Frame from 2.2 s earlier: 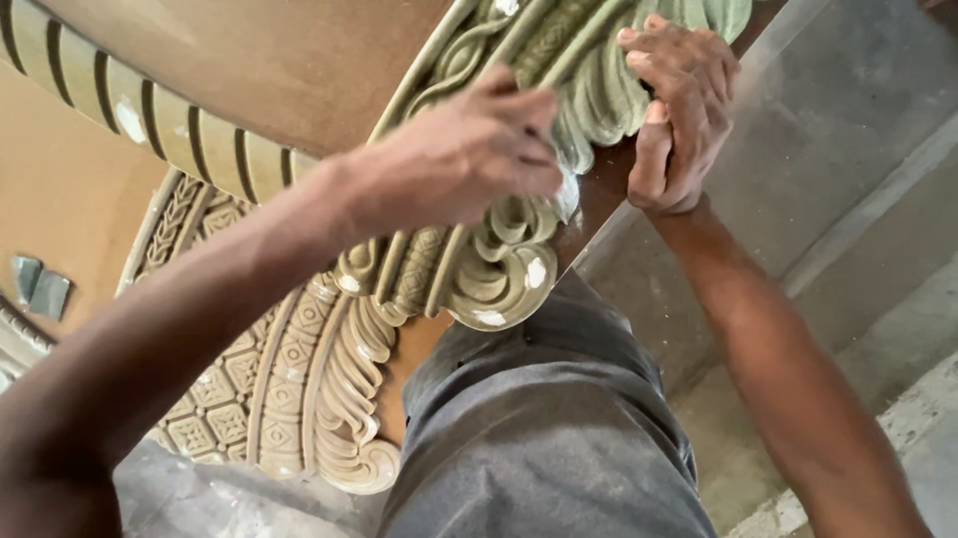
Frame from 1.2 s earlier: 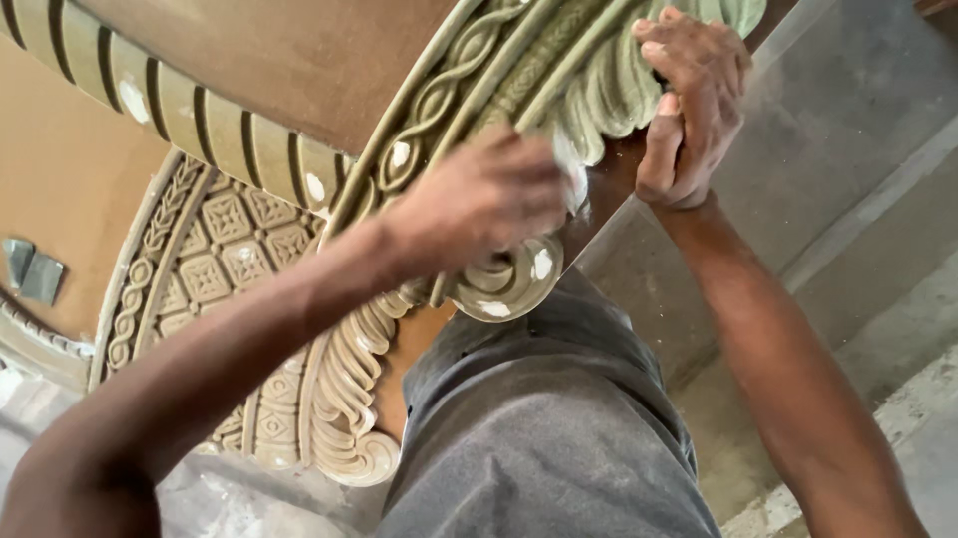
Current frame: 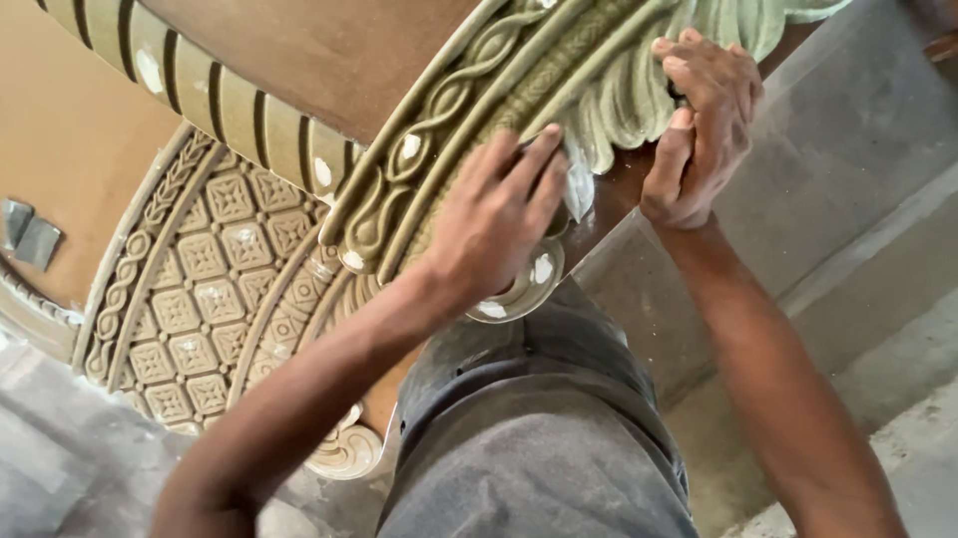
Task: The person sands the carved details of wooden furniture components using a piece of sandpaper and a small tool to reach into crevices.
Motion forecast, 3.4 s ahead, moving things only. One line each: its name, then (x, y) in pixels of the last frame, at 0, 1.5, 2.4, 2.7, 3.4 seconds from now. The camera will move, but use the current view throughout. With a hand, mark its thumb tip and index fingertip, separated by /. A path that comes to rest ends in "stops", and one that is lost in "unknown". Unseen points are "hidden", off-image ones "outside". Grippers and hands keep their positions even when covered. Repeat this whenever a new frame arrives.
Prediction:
folded gray sandpaper piece: (530, 145) (491, 103) (569, 259) (579, 159) (590, 88)
left hand: (539, 195)/(564, 151) (557, 173)/(567, 150) (549, 256)/(558, 234) (506, 132)/(523, 104) (464, 73)/(442, 12)
right hand: (681, 114)/(667, 68) (672, 112)/(657, 70) (583, 275)/(553, 248) (574, 183)/(595, 150) (564, 85)/(567, 78)

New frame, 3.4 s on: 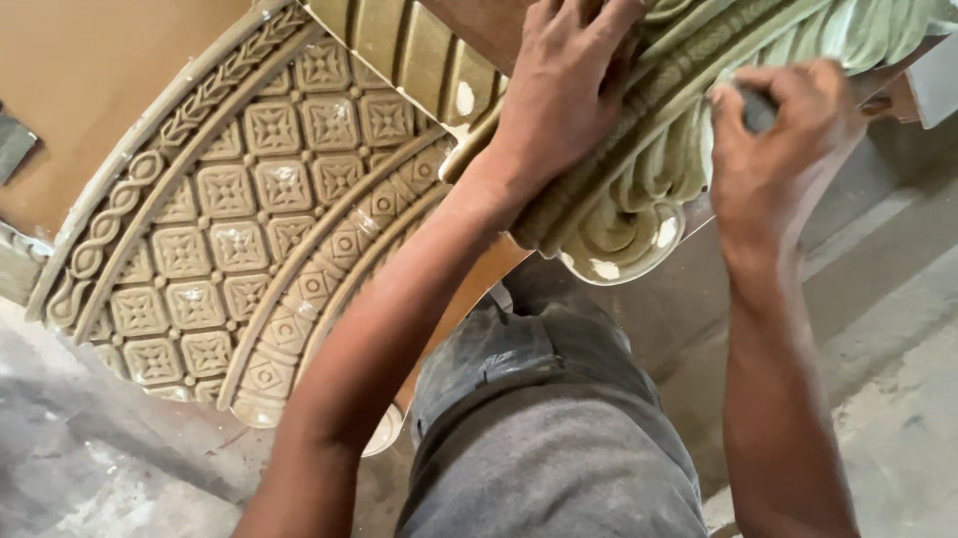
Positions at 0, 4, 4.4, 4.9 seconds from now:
folded gray sandpaper piece: (753, 108) (725, 208) (753, 174) (721, 214)
left hand: (625, 61)/outside (640, 71)/outside (643, 81)/outside (638, 74)/outside
right hand: (722, 98)/(735, 92) (704, 177)/(711, 165) (720, 156)/(731, 147) (705, 224)/(717, 190)

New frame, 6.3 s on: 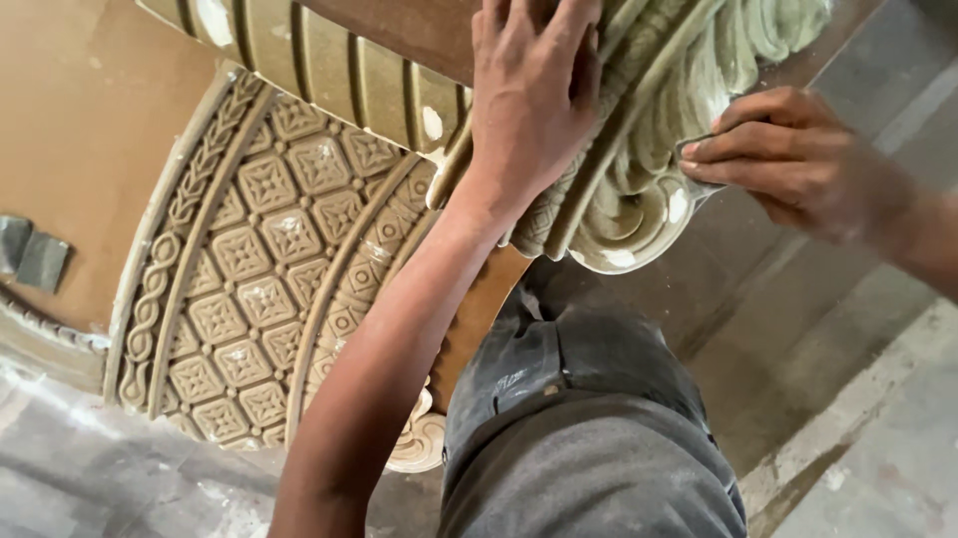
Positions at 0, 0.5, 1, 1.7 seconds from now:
folded gray sandpaper piece: (698, 164) (691, 155) (674, 74) (706, 30)
left hand: (580, 41)/outside (578, 31)/(580, 3) (568, 17)/outside (558, 18)/outside
right hand: (730, 177)/(689, 167) (741, 159)/(684, 155) (729, 128)/(668, 129) (715, 99)/(685, 102)

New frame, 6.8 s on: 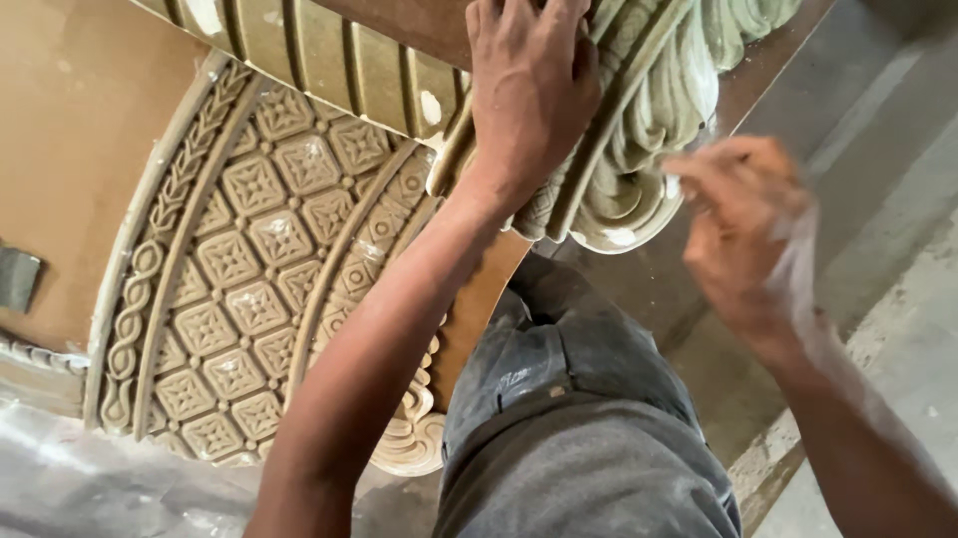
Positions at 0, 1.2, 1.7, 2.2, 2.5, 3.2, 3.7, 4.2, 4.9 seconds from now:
folded gray sandpaper piece: hidden hidden hidden (547, 126) (565, 128) (514, 138) (540, 93) (531, 98) (520, 105)
left hand: (579, 41)/outside (564, 13)/outside (488, 5)/outside (474, 231)/(461, 229) (476, 226)/(460, 230) (555, 107)/(461, 108) (480, 209)/(442, 229) stops
right hand: (699, 183)/(670, 169) (695, 107)/(637, 102) (648, 88)/(616, 131) (536, 113)/(534, 135) (567, 119)/(558, 134) (503, 105)/(511, 140) (531, 128)/(519, 140) (535, 120)/(531, 122) (535, 71)/(530, 132)

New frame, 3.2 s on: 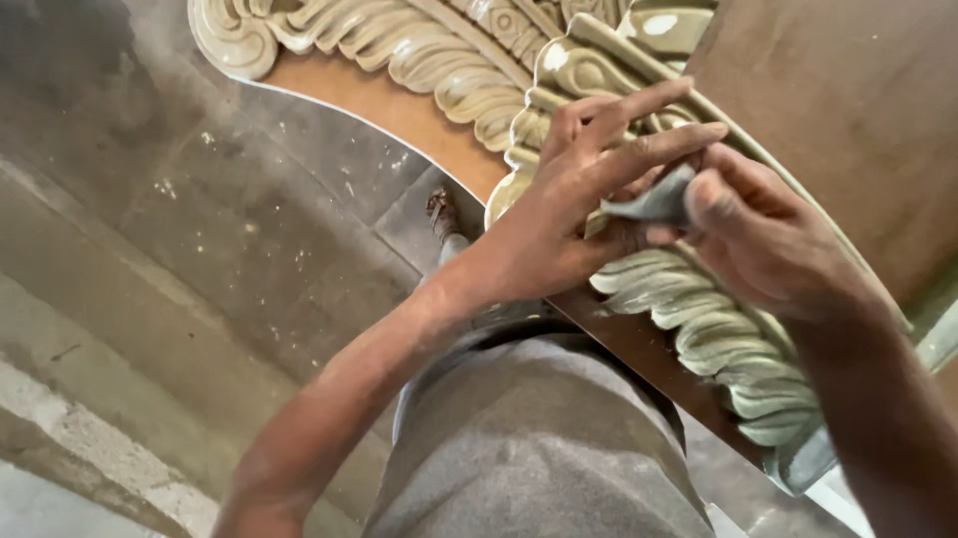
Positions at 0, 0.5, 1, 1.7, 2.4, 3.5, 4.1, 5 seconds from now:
folded gray sandpaper piece: (656, 200) (665, 233) (653, 226) (639, 216) (655, 216) (670, 181) (567, 189) hidden
left hand: (670, 245)/(705, 143) (548, 166)/(522, 122) (549, 171)/(527, 126) (548, 169)/(525, 120) (545, 170)/(528, 126) (685, 227)/(703, 143) (542, 205)/(586, 203) (601, 199)/(608, 183)
right hand: (707, 188)/(655, 197) (626, 224)/(619, 212) (635, 229)/(632, 224) (668, 232)/(615, 225) (686, 233)/(630, 226) (715, 194)/(665, 168) (690, 130)/(766, 53) (702, 150)/(775, 42)

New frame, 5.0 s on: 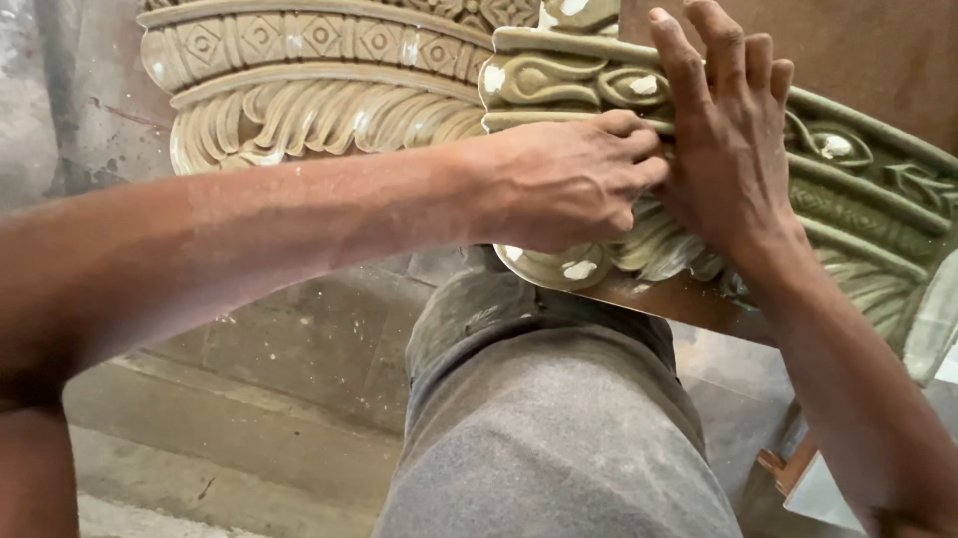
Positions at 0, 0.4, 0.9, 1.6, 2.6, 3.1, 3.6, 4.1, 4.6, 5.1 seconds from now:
folded gray sandpaper piece: hidden hidden hidden hidden (586, 207) (624, 210) (621, 191) (616, 191) (610, 191) (605, 191)
left hand: (591, 211)/(590, 194) (573, 231)/(578, 224) (575, 233)/(584, 230) (568, 218)/(611, 190) (590, 223)/(587, 201) (631, 224)/(624, 214) (622, 225)/(622, 209) (659, 208)/(655, 200) (631, 234)/(635, 210) (613, 201)/(606, 206)
right hand: (654, 125)/(667, 21) (625, 109)/(664, 15) (623, 104)/(666, 9) (636, 107)/(674, 15) (624, 120)/(637, 32) (627, 125)/(601, 62) (615, 138)/(598, 97) (626, 136)/(596, 98) (628, 122)/(600, 82) (620, 132)/(595, 91)

